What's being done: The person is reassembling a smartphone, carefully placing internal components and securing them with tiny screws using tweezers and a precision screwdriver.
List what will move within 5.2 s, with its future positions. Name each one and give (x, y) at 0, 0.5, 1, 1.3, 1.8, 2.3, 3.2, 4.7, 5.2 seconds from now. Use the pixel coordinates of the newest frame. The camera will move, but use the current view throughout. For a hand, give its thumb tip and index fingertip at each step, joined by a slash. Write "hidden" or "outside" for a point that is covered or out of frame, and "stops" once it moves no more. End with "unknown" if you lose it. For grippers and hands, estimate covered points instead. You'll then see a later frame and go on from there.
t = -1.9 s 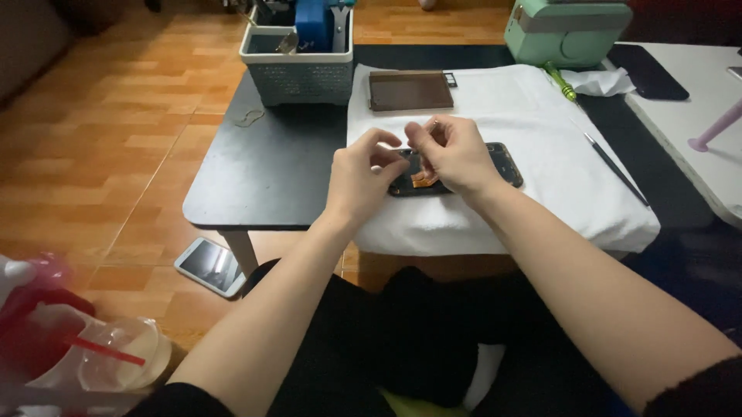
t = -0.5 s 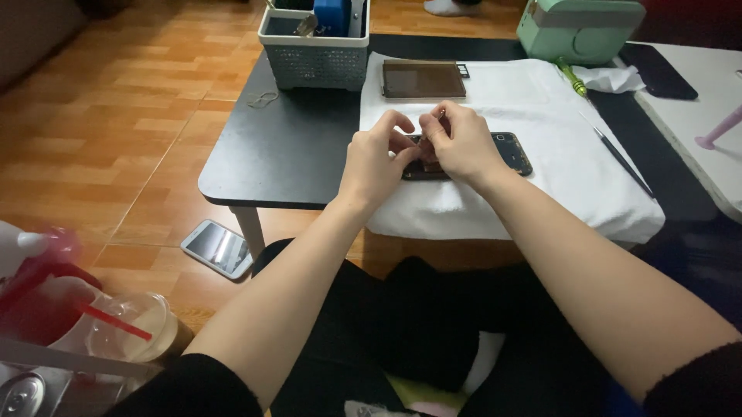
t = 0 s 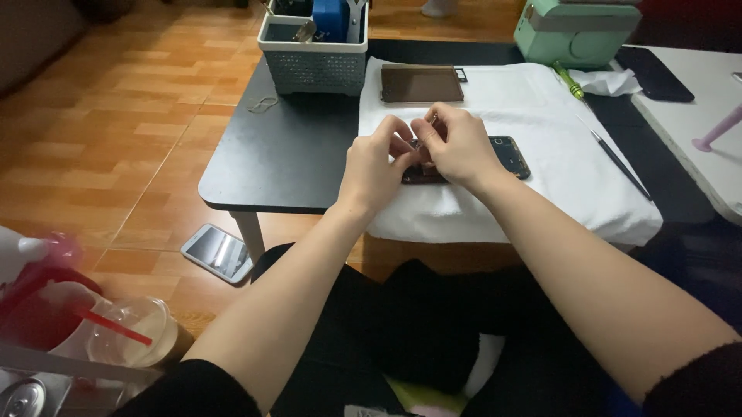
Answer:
thin silver precision screwdriver: (425, 130) (422, 132) (421, 135) (424, 138) (429, 136) (431, 136) hidden (534, 129) (546, 138)
left hand: (415, 159)/(409, 141) (418, 156)/(406, 134) (420, 157)/(403, 124) (420, 159)/(405, 123) (420, 160)/(409, 122) (419, 162)/(409, 123) (418, 166)/(420, 137) (404, 151)/(407, 133) (419, 158)/(414, 141)
right hand: (411, 120)/(421, 139) (406, 119)/(419, 139) (407, 121)/(418, 142) (409, 120)/(420, 139) (413, 115)/(421, 137) (415, 115)/(422, 140) (419, 124)/(426, 145) (530, 99)/(523, 123) (547, 114)/(541, 133)

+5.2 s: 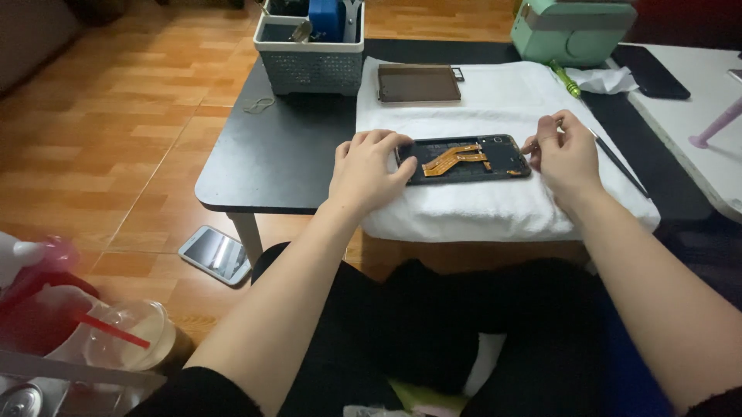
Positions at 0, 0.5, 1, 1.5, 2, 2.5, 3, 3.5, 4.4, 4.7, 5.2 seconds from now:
thin silver precision screwdriver: (543, 139) (550, 140) (549, 141) (546, 144) (453, 121) (402, 135) (399, 136) (400, 135) hidden hidden hidden
left hand: (415, 159)/(411, 142) (337, 25)/(345, 17) (356, 55)/(363, 37) (363, 88)/(377, 66) (354, 114)/(376, 93) (373, 156)/(379, 147) (373, 157)/(378, 147) (376, 157)/(379, 141) (399, 160)/(400, 131) (405, 172)/(401, 133) (413, 176)/(398, 122)
right hand: (544, 114)/(538, 134) (555, 114)/(545, 134) (554, 115)/(545, 135) (549, 118)/(542, 137) (442, 105)/(440, 117) (388, 127)/(397, 139) (385, 132)/(395, 143) (381, 134)/(401, 148) (394, 146)/(398, 145) (391, 140)/(401, 146) (401, 154)/(406, 151)

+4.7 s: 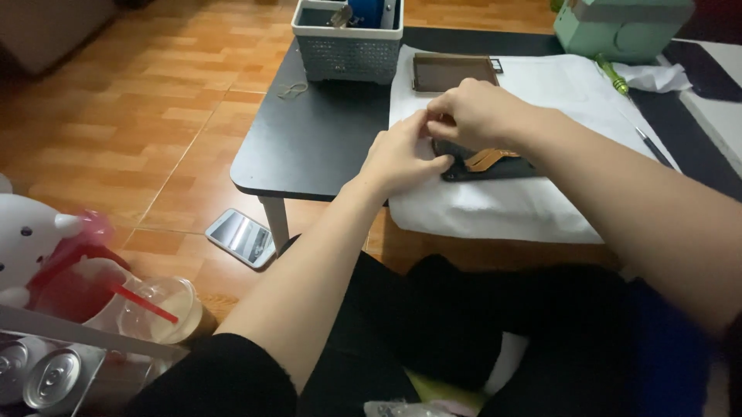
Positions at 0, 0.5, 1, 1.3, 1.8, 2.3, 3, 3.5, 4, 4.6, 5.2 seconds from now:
left hand: (446, 160)/(442, 120) (452, 164)/(440, 109) (448, 156)/(443, 135) (436, 144)/(440, 142) (407, 151)/(438, 122) (432, 157)/(443, 120) (440, 164)/(442, 133) (444, 163)/(439, 110) (437, 163)/(436, 98) (442, 163)/(433, 93) (444, 163)/(435, 89)
right hand: (431, 126)/(440, 134) (443, 141)/(446, 138) (446, 133)/(441, 138) (439, 134)/(446, 130) (452, 131)/(447, 134) (450, 134)/(442, 129) (441, 139)/(446, 147) (439, 136)/(441, 131) (445, 136)/(457, 141) (442, 143)/(444, 139) (445, 148)/(447, 147)

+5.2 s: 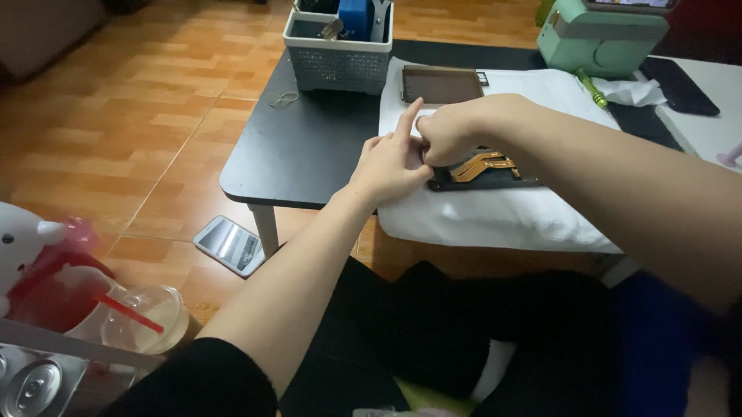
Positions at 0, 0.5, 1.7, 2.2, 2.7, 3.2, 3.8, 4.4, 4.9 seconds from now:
left hand: (431, 171)/(422, 100) (429, 171)/(421, 104) (430, 173)/(421, 103) (430, 173)/(421, 105) (431, 172)/(423, 102) (425, 144)/(427, 119) (406, 95)/(405, 92) (412, 92)/(411, 90) (401, 90)/(403, 83)
right hand: (431, 156)/(433, 156) (427, 160)/(430, 158) (432, 154)/(433, 165) (423, 161)/(437, 157) (416, 159)/(434, 159) (556, 128)/(556, 131) (557, 129)/(552, 133) stops

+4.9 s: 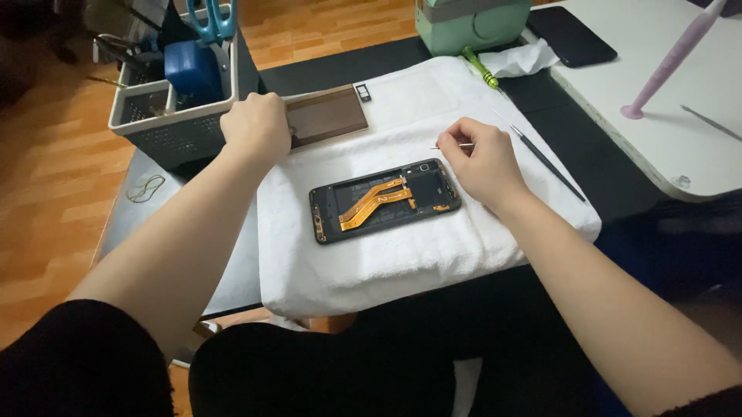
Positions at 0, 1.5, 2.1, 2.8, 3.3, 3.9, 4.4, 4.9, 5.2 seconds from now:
thin silver precision screwdriver: (454, 146) (350, 160) (325, 166) (326, 157) (321, 152) (345, 155) (347, 154) (345, 155) (340, 158)
left hand: (274, 135)/(274, 126) (306, 194)/(302, 167) (318, 202)/(292, 146) (322, 190)/(306, 135) (323, 186)/(304, 132) (325, 187)/(295, 137) stops
right hand: (442, 137)/(439, 144) (338, 146)/(342, 158) (309, 158)/(315, 169) (318, 152)/(319, 166) (315, 153)/(319, 165) (334, 141)/(334, 151) (337, 135)/(337, 153) (328, 141)/(333, 151) (326, 143)/(331, 152)

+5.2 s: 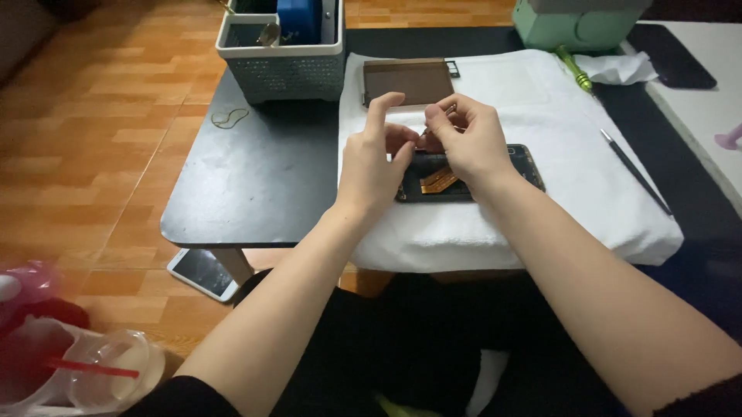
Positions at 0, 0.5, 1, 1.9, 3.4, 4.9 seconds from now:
thin silver precision screwdriver: (435, 125) (432, 124) (427, 127) (431, 116) (430, 126) (400, 158)
left hand: (413, 148)/(405, 96) (409, 149)/(406, 108) (403, 149)/(406, 127) (403, 145)/(404, 126) (414, 148)/(400, 114) (392, 163)/(393, 150)
right hand: (427, 106)/(426, 117) (421, 110)/(419, 122) (417, 111)/(419, 126) (426, 97)/(426, 115) (415, 108)/(421, 132) (389, 152)/(397, 166)

